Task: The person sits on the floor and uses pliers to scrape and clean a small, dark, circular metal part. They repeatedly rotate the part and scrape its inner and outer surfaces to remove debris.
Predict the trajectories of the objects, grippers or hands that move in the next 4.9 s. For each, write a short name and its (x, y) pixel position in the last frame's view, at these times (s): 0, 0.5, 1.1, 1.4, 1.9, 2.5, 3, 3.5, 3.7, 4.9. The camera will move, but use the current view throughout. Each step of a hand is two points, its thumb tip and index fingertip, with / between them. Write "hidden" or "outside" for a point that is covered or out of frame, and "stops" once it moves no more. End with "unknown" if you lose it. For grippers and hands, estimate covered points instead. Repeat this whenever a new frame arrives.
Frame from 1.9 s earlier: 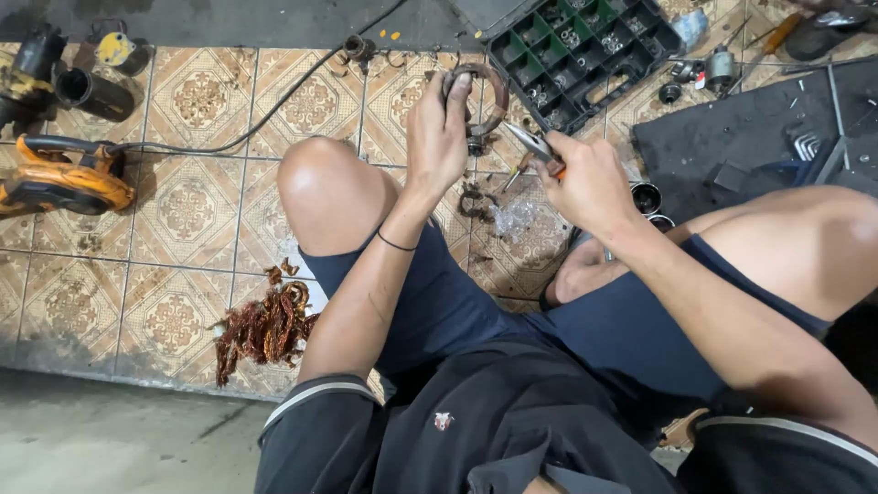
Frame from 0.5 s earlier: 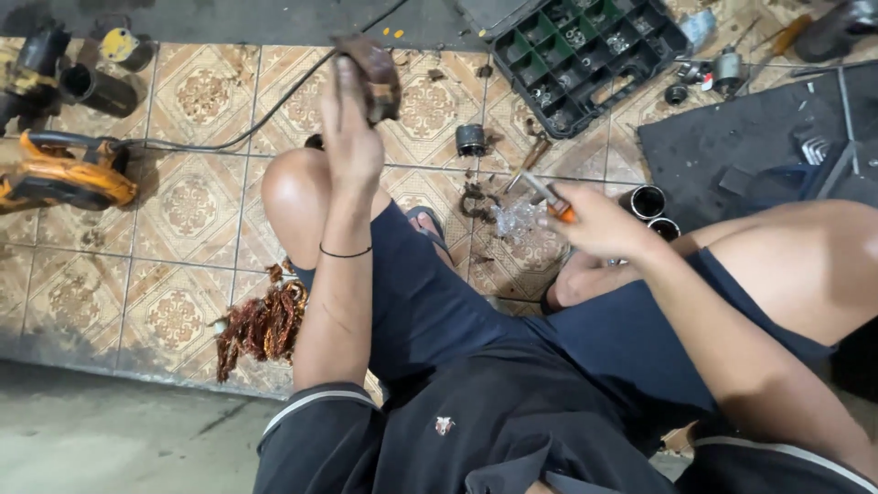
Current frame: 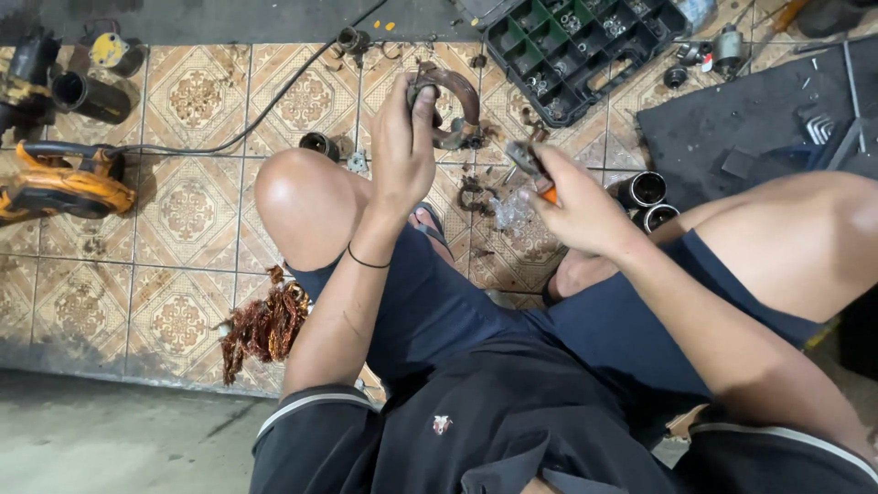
dark rusty metal ring: (446, 107) (459, 112) (461, 118) (469, 118) (490, 129) (478, 117) (476, 115) (491, 128) (500, 135) (491, 139)
orange-handled needle-nose pliers: (532, 170) (522, 163) (518, 170) (524, 172) (543, 165) (546, 163) (554, 170) (544, 150) (545, 151) (532, 169)
left hand: (428, 92)/(435, 102) (444, 99)/(442, 95) (463, 108)/(443, 89) (474, 107)/(449, 96) (484, 141)/(482, 132) (482, 137)/(471, 111) (491, 144)/(475, 72) (495, 162)/(490, 84) (501, 174)/(498, 91) (505, 180)/(491, 97)
right hand: (523, 194)/(519, 150) (520, 187)/(524, 137) (511, 193)/(525, 193) (515, 197)/(529, 199) (535, 183)/(537, 187) (537, 187)/(544, 183) (551, 193)/(545, 172) (559, 184)/(557, 134) (559, 181)/(564, 129) (543, 189)/(534, 161)

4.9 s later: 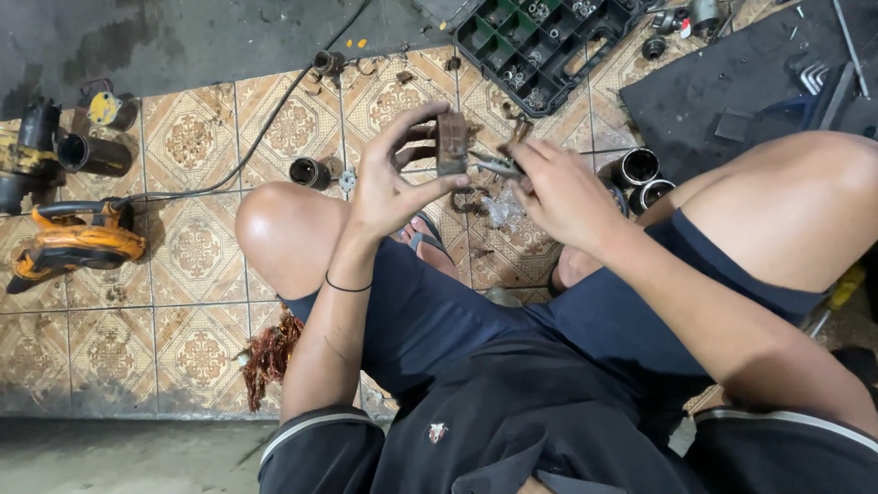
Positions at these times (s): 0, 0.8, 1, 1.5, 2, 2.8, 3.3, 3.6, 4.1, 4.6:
dark rusty metal ring: (451, 145) (450, 152) (454, 157) (453, 155) (453, 163) (449, 161) (449, 156) (447, 153) (443, 175) (435, 135)
orange-handled needle-nose pliers: (505, 166) (498, 160) (505, 156) (511, 155) (520, 161) (507, 155) (511, 158) (505, 148) (512, 152) (507, 162)
left hand: (472, 183)/(444, 104) (476, 168)/(465, 125) (482, 165)/(475, 123) (476, 162)/(468, 142) (467, 172)/(472, 169) (466, 166)/(459, 152) (477, 172)/(454, 136) (462, 151)/(469, 150) (455, 155)/(476, 165) (471, 144)/(432, 91)
right hand: (518, 185)/(506, 158) (510, 182)/(517, 172) (505, 181)/(514, 178) (518, 177)/(521, 161) (526, 171)/(523, 159) (524, 173)/(514, 150) (515, 176)/(526, 171) (507, 161)/(522, 162) (520, 156)/(521, 156) (481, 185)/(499, 206)

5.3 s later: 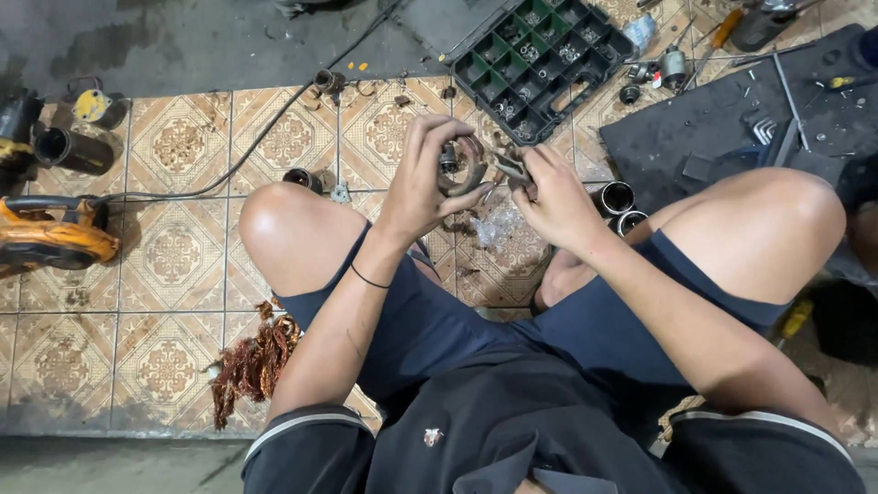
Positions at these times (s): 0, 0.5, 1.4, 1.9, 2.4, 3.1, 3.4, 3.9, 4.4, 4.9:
dark rusty metal ring: (460, 163) (460, 157) (442, 156) (458, 167) (464, 159) (463, 157) (472, 163) (461, 153) (456, 159) (457, 166)
orange-handled needle-nose pliers: (513, 169) (516, 168) (528, 172) (503, 202) (503, 197) (531, 199) (521, 194) (518, 197) (510, 180) (488, 188)
left hand: (491, 185)/(469, 128) (490, 172)/(469, 121) (407, 132)/(459, 130) (440, 150)/(454, 145) (474, 157)/(480, 121) (469, 172)/(472, 115) (479, 190)/(480, 121) (431, 154)/(465, 117) (422, 132)/(462, 132) (433, 135)/(460, 147)
right hand: (522, 189)/(512, 159) (516, 188)/(527, 186) (528, 202)/(517, 158) (497, 228)/(502, 226) (499, 227)/(502, 226) (532, 226)/(531, 213) (534, 224)/(538, 204) (528, 223)/(530, 209) (529, 189)/(528, 162) (500, 201)/(508, 169)

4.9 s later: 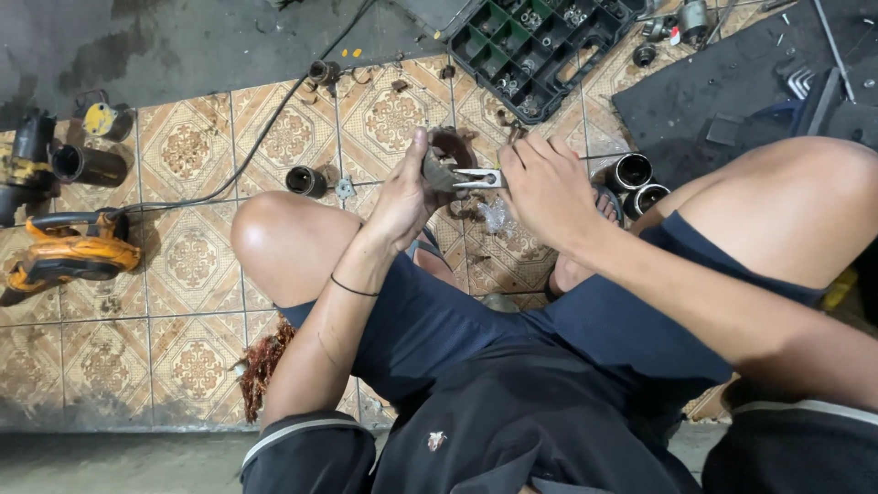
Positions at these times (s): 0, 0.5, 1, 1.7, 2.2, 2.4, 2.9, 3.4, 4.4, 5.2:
dark rusty metal ring: (449, 161) (451, 169) (457, 171) (460, 171) (463, 174) (443, 157) (436, 158) (455, 174) (463, 186) (417, 154)
orange-handled needle-nose pliers: (486, 178) (488, 183) (489, 189) (487, 187) (490, 200) (497, 192) (500, 193) (498, 205) (491, 214) (512, 192)
left hand: (418, 131)/(452, 138) (431, 136)/(456, 150) (434, 131)/(456, 142) (438, 131)/(455, 139) (442, 143)/(465, 149) (429, 133)/(459, 128) (405, 143)/(452, 112) (454, 204)/(466, 127) (461, 201)/(474, 152) (416, 170)/(427, 113)
right hand: (499, 192)/(506, 157) (504, 200)/(512, 184) (500, 209)/(502, 199) (504, 204)/(501, 177) (500, 233)/(515, 230) (503, 230)/(520, 230) (506, 224)/(507, 209) (492, 240)/(501, 240) (492, 242)/(501, 237) (512, 227)/(519, 197)

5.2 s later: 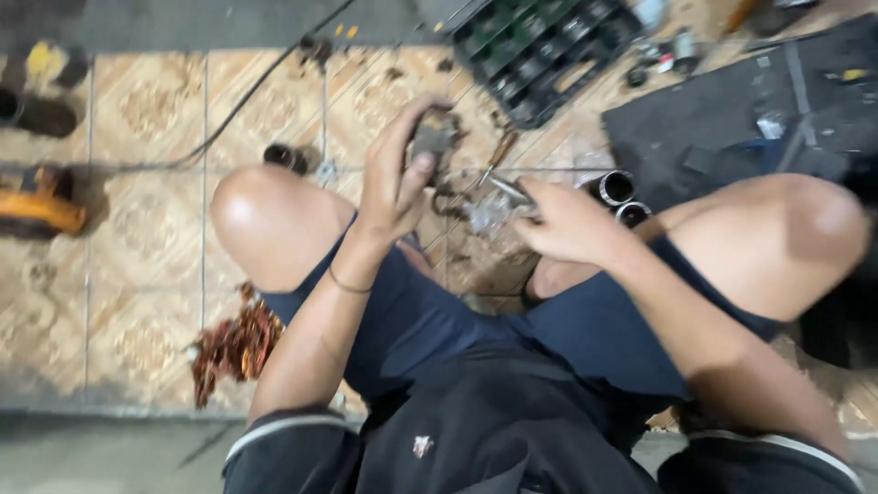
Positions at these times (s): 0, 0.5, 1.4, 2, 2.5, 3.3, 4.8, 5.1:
dark rusty metal ring: (431, 143) (451, 161) (464, 173) (457, 156) (477, 158) (458, 113) (474, 116) (468, 129)
orange-handled needle-nose pliers: (513, 193) (505, 181) (495, 193) (517, 180) (529, 180) (535, 199) (516, 162) (515, 180)
left hand: (430, 159)/(444, 100) (441, 177)/(468, 123) (454, 176)/(484, 144) (441, 162)/(476, 118) (472, 159)/(498, 121) (413, 88)/(463, 86) (443, 112)/(439, 84) (439, 92)/(457, 96)
right hand: (511, 229)/(517, 200) (523, 205)/(539, 160) (533, 214)/(556, 217) (546, 201)/(565, 185) (554, 197)/(583, 201) (525, 217)/(512, 225) (534, 188)/(541, 183) (506, 232)/(524, 188)

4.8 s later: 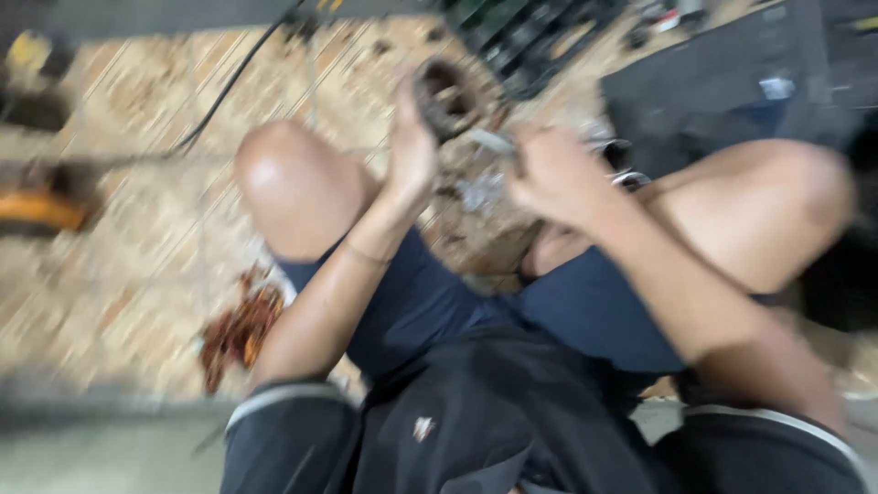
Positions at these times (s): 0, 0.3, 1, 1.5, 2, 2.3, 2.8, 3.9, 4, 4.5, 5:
dark rusty metal ring: (450, 97) (441, 114) (512, 91) (521, 101) (505, 95) (500, 88) (447, 68) (456, 69) (454, 69) (451, 76) (469, 75)
orange-handled needle-nose pliers: (497, 144) (495, 163) (571, 164) (590, 169) (561, 201) (559, 180) (543, 144) (512, 116) (511, 116) (507, 115) (542, 114)
left hand: (416, 96)/(412, 65) (404, 79)/(429, 79) (458, 50)/(527, 68) (470, 66)/(506, 62) (456, 83)/(524, 47) (453, 64)/(486, 37) (388, 21)/(463, 40) (411, 31)/(467, 54) (406, 31)/(465, 53) (406, 37)/(464, 62) (430, 44)/(473, 52)
right hand: (517, 170)/(524, 164) (488, 218)/(505, 171) (571, 218)/(575, 167) (578, 189)/(608, 187) (524, 218)/(560, 250) (541, 192)/(557, 189) (558, 188)/(564, 155) (528, 159)/(536, 121) (530, 159)/(536, 121) (532, 144)/(533, 118) (548, 145)/(562, 144)

